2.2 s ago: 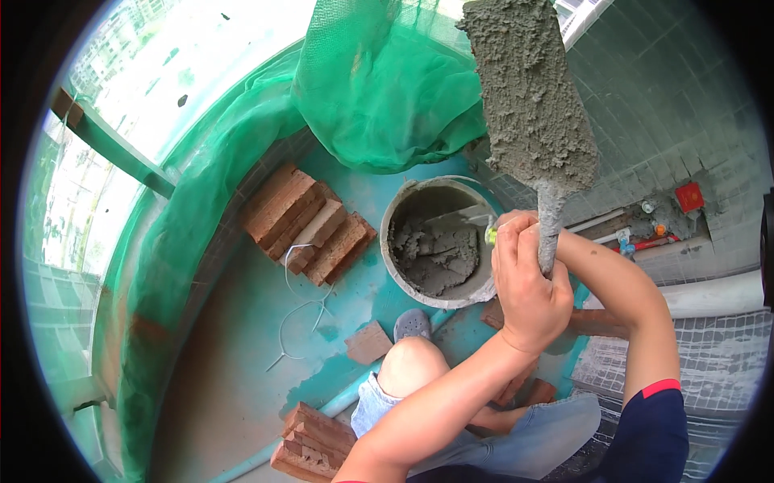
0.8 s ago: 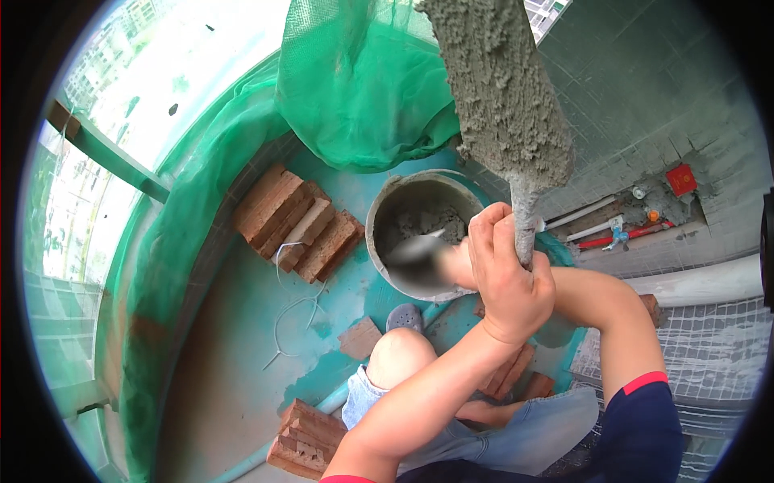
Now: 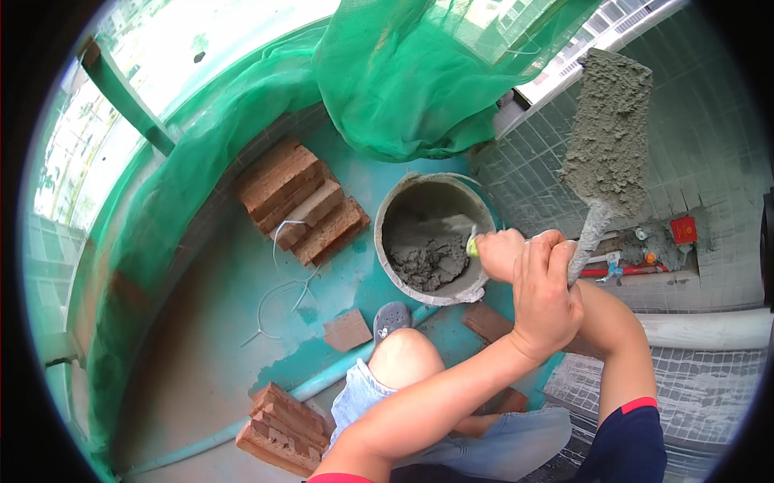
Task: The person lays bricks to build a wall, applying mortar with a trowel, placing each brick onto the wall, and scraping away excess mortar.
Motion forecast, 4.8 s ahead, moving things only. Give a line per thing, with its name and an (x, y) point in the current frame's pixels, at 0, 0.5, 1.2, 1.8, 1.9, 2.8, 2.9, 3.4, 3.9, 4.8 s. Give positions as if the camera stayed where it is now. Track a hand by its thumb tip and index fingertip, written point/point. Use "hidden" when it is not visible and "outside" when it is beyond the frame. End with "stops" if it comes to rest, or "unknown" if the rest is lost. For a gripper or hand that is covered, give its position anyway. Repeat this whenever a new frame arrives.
long mortar-coated metal brick trowel: (605, 157) (595, 135) (632, 160) (616, 139) (608, 132) (608, 153) (608, 152) (624, 169) (627, 170) (540, 200)
small trowel with yellow-green handle: (466, 239) (459, 257) (459, 256) (464, 254) (459, 260) (465, 240) (455, 233) (446, 235) (456, 234) (574, 359)
left hand: (563, 281)/(568, 241) (550, 272)/(549, 229) (575, 287)/(580, 248) (559, 276)/(561, 232) (560, 271)/(560, 225) (561, 281)/(567, 243) (561, 283)/(567, 244) (576, 294)/(580, 253) (580, 293)/(587, 252) (549, 281)/(555, 245)
right hand: (491, 250)/(492, 249) (477, 269)/(481, 270) (473, 251)/(475, 262) (485, 260)/(482, 258) (484, 269)/(482, 266) (485, 231)/(490, 249) (468, 237)/(478, 251) (453, 237)/(476, 256) (461, 245)/(479, 249) (577, 375)/(568, 378)

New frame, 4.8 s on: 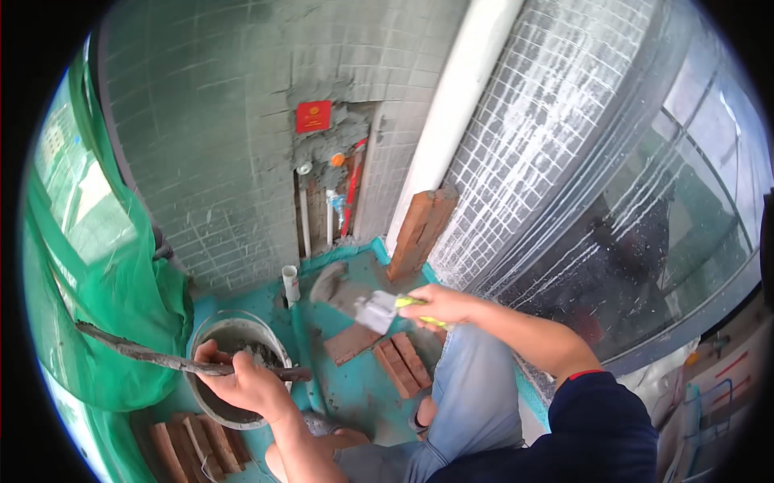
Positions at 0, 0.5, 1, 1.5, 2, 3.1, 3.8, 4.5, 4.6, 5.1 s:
long mortar-coated metal brick trowel: (163, 359) (190, 320) (181, 292) (184, 289) (187, 285) (212, 295) (215, 291) (211, 293) (209, 293) (206, 273)
small trowel with yellow-green handle: (382, 309) (477, 194) (468, 191) (473, 194) (462, 202) (448, 222) (457, 212) (457, 224) (467, 212) (456, 247)
left hand: (237, 358)/(210, 342) (267, 337)/(243, 319) (274, 331)/(252, 311) (283, 331)/(261, 309) (284, 330)/(265, 311) (293, 330)/(272, 307) (293, 327)/(275, 306) (295, 334)/(273, 310) (292, 334)/(272, 311) (295, 329)/(278, 308)
right hand: (400, 313)/(405, 318) (489, 183)/(489, 192) (477, 174)/(479, 183) (490, 182)/(488, 192) (478, 199)/(477, 207) (470, 220)/(466, 228) (488, 211)/(473, 217) (480, 222)/(472, 230) (488, 226)/(480, 233) (452, 259)/(449, 258)

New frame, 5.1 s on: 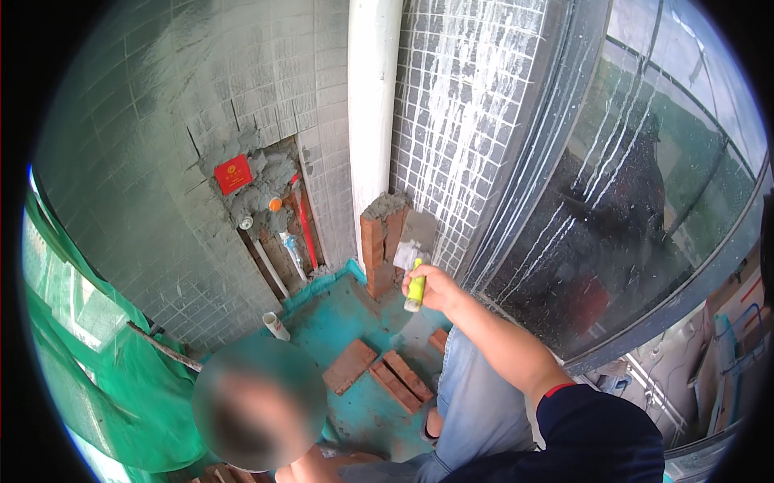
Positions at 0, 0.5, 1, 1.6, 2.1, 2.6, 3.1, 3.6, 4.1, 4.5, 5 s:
long mortar-coated metal brick trowel: (173, 353) (177, 347) (174, 351) (175, 353) (182, 346) (196, 321) (195, 307) (156, 399) (157, 370) (163, 360) (168, 336)
small trowel with yellow-green handle: (412, 256) (419, 244) (404, 253) (441, 196) (452, 204) (341, 322) (273, 436) (293, 390) (435, 200) (434, 201) (367, 289)
left hand: (260, 383)/(241, 367) (264, 379)/(244, 362) (261, 383)/(242, 367) (258, 386)/(241, 369) (267, 383)/(248, 366) (282, 371)/(259, 356) (265, 393)/(235, 372) (235, 415)/(206, 398) (251, 403)/(227, 384) (255, 396)/(233, 378) (270, 384)/(245, 365)
right hand: (410, 270)/(408, 269) (396, 266)/(404, 262) (387, 286)/(390, 277) (432, 239)/(443, 224) (443, 244)/(455, 229) (354, 355)/(349, 342) (286, 436)/(286, 434) (312, 399)/(306, 402) (442, 241)/(447, 234) (445, 232)/(444, 225) (376, 330)/(374, 322)

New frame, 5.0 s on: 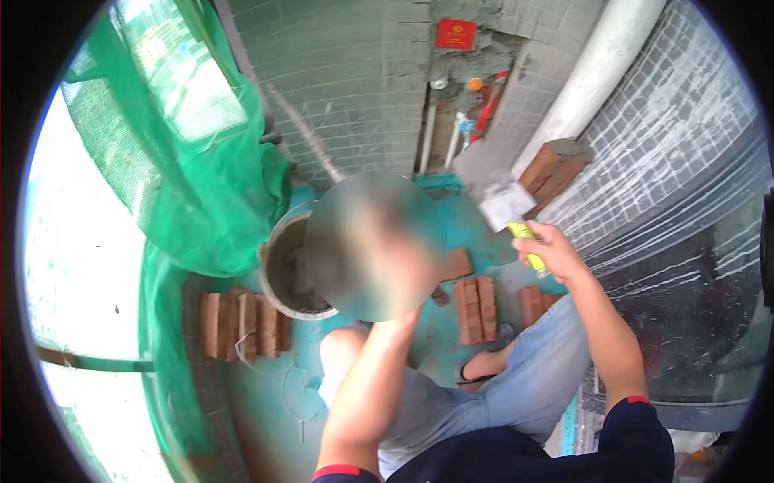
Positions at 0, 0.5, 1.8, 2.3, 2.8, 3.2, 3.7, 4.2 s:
long mortar-coated metal brick trowel: (308, 136) (323, 149) (567, 184) (636, 162) (497, 291) (475, 287) (489, 275) (477, 290)
small trowel with yellow-green handle: (505, 205) hidden (328, 245) stops
red clay brick: hidden hidden outside (400, 286) (470, 300) stops
left hand: (398, 237)/(385, 204) (405, 232)/(397, 211) outside/(310, 478) (395, 328)/(407, 281) (475, 311)/(469, 299) (472, 314)/(467, 302) (475, 309)/(481, 305) (475, 312)/(480, 307)
right hand: (512, 244)/(509, 236) (428, 292)/(416, 283) (532, 267)/(537, 290) (614, 253)/(609, 272) (520, 333)/(516, 339) (505, 322)/(502, 328) (512, 321)/(507, 329) (501, 318)/(499, 327)

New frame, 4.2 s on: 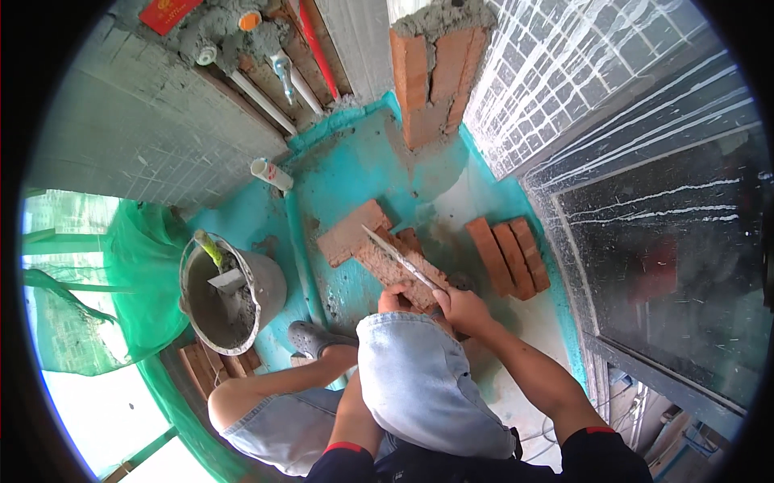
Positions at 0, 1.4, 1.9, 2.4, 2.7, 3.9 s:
long mortar-coated metal brick trowel: (400, 258) (409, 285) (421, 290) (411, 281) (385, 273) hidden
red clay brick: (400, 268) (396, 277) (398, 274) (405, 272) (395, 275) (393, 285)
left hand: (407, 284)/(418, 271) (400, 302)/(394, 301) (405, 300)/(402, 300) (407, 295)/(407, 290) (401, 302)/(399, 293) (388, 272)/(382, 272)
right hand: (438, 291)/(444, 296) (461, 328)/(469, 333) (460, 331)/(472, 334) (448, 317)/(461, 320) (438, 319)/(449, 321) (540, 331)/(527, 330)

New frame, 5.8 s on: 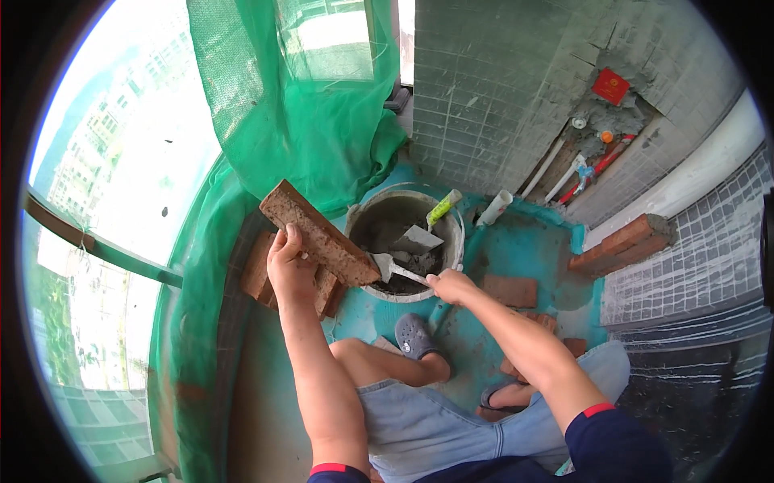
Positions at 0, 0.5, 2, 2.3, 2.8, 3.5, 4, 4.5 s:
long mortar-coated metal brick trowel: (389, 267) (420, 205) (431, 244) (438, 247) (399, 276) (445, 214) (451, 251) (417, 194)
red clay brick: (319, 234) (363, 252) (387, 232) (352, 236) (344, 234) (354, 228) (375, 223) (398, 242)
left hand: (291, 227)/(298, 216) (327, 218)/(356, 218) (353, 203)/(370, 196) (321, 209)/(343, 203) (309, 205)/(330, 198) (317, 201)/(337, 190) (337, 203)/(352, 192) (373, 203)/(397, 201)
right hand: (428, 278)/(439, 290) (471, 262)/(464, 287) (499, 290)/(504, 282) (505, 282)/(511, 281) (431, 276)/(439, 282) (509, 276)/(496, 289) (539, 302)/(543, 289) (475, 276)/(476, 261)

